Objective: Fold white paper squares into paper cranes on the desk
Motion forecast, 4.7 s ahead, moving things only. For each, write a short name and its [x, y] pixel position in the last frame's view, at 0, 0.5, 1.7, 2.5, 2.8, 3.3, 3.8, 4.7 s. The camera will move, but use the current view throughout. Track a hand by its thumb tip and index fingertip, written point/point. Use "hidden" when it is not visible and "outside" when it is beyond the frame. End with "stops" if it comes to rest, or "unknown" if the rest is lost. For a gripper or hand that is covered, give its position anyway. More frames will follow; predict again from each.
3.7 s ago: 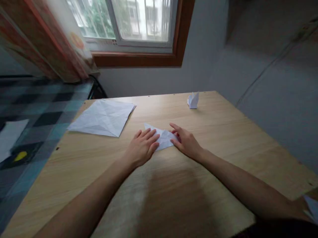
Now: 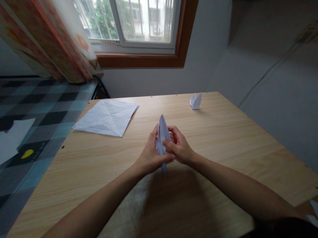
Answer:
left hand: [174, 156]/[160, 123] [170, 153]/[164, 126] [158, 146]/[162, 143] [162, 153]/[160, 145] [159, 151]/[160, 145] [158, 143]/[156, 145] [154, 140]/[157, 137] [160, 150]/[164, 139]
right hand: [162, 142]/[163, 131] [170, 137]/[170, 126] [155, 148]/[154, 129] [170, 147]/[168, 136] [170, 148]/[170, 145] [169, 144]/[173, 147] [171, 142]/[167, 142] [180, 136]/[170, 133]

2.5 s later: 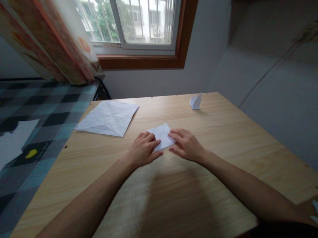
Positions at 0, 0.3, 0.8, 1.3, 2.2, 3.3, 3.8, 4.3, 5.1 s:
partly folded white origami paper: [162, 137] [162, 136] [162, 136] [162, 139] [167, 142] stops
left hand: [162, 153]/[160, 145] [159, 151]/[161, 145] [158, 143]/[156, 145] [155, 140]/[158, 137] [160, 150]/[164, 139] [161, 150]/[165, 139] [163, 153]/[165, 139] [165, 157]/[165, 138] [166, 158]/[165, 135]
right hand: [170, 147]/[168, 136] [170, 148]/[170, 145] [169, 144]/[173, 147] [171, 142]/[167, 142] [179, 136]/[170, 133] [172, 142]/[171, 143] [167, 152]/[165, 153] [175, 144]/[168, 135] [171, 146]/[165, 145]

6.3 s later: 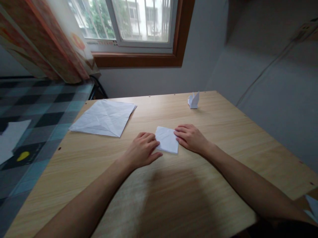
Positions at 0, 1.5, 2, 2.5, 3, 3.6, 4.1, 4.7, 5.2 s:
partly folded white origami paper: [166, 140] [164, 139] [163, 139] [162, 142] [161, 141] [161, 137] [165, 142] [166, 142] [168, 140]
left hand: [162, 153]/[158, 147] [163, 153]/[161, 153] [153, 152]/[157, 146] [156, 147]/[156, 147] [154, 140]/[158, 123] [157, 144]/[157, 142] [160, 147]/[164, 143] [159, 155]/[163, 146] [162, 155]/[163, 139]
right hand: [176, 139]/[174, 136] [163, 150]/[157, 146] [169, 148]/[161, 144] [168, 148]/[171, 150] [168, 150]/[164, 151] [165, 158]/[160, 155] [167, 141]/[160, 138] [175, 133]/[177, 121] [173, 137]/[170, 135]

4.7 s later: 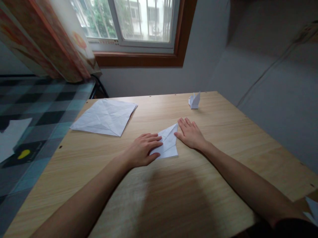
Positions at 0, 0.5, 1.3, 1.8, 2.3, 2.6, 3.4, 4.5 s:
partly folded white origami paper: [166, 142] [168, 140] [168, 144] [164, 139] [163, 139] [168, 142] [165, 142] [164, 135]
left hand: [159, 154]/[164, 146] [163, 155]/[164, 139] [165, 160]/[165, 144] [166, 148]/[166, 137] [156, 135]/[153, 132] [160, 144]/[164, 138] [163, 152]/[159, 133] [157, 141]/[161, 133]
right hand: [175, 133]/[178, 121] [173, 137]/[171, 135] [173, 135]/[174, 127] [169, 139]/[168, 126] [169, 142]/[166, 135] [173, 142]/[165, 130] [169, 157]/[171, 148] [171, 143]/[172, 144]

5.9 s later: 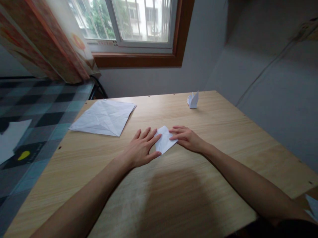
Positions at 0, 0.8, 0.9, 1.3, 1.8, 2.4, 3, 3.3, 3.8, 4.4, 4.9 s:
partly folded white origami paper: [164, 139] [163, 139] [162, 139] [162, 139] [163, 140] [162, 140] [163, 137] [163, 137] stops
left hand: [160, 153]/[161, 136] [161, 154]/[160, 135] [161, 155]/[160, 136] [161, 155]/[160, 135] [162, 155]/[157, 128] [155, 149]/[158, 141] [160, 151]/[158, 140] [153, 141]/[152, 144] [157, 144]/[155, 147] [160, 148]/[163, 144] [156, 143]/[158, 141]
right hand: [175, 140]/[170, 141] [163, 164]/[158, 139] [164, 171]/[157, 142] [167, 157]/[164, 134] [170, 150]/[172, 148] [171, 146]/[171, 143] [173, 140]/[172, 143] [174, 138]/[174, 138] [160, 158]/[157, 145] [162, 150]/[160, 147] [163, 148]/[160, 145]

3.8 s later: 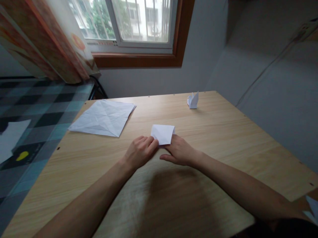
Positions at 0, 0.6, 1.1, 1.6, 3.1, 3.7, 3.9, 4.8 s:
left hand: [157, 145]/[154, 148] [159, 149]/[162, 144] [156, 144]/[157, 141] [157, 141]/[153, 142] [151, 140]/[146, 140] [159, 147]/[162, 142] [156, 148]/[164, 143] [164, 152]/[166, 147]
right hand: [159, 158]/[156, 146] [161, 151]/[160, 148] [163, 149]/[160, 145] [167, 140]/[170, 143] [161, 152]/[159, 147] [166, 151]/[163, 154] [172, 145]/[168, 147] [172, 132]/[172, 132]

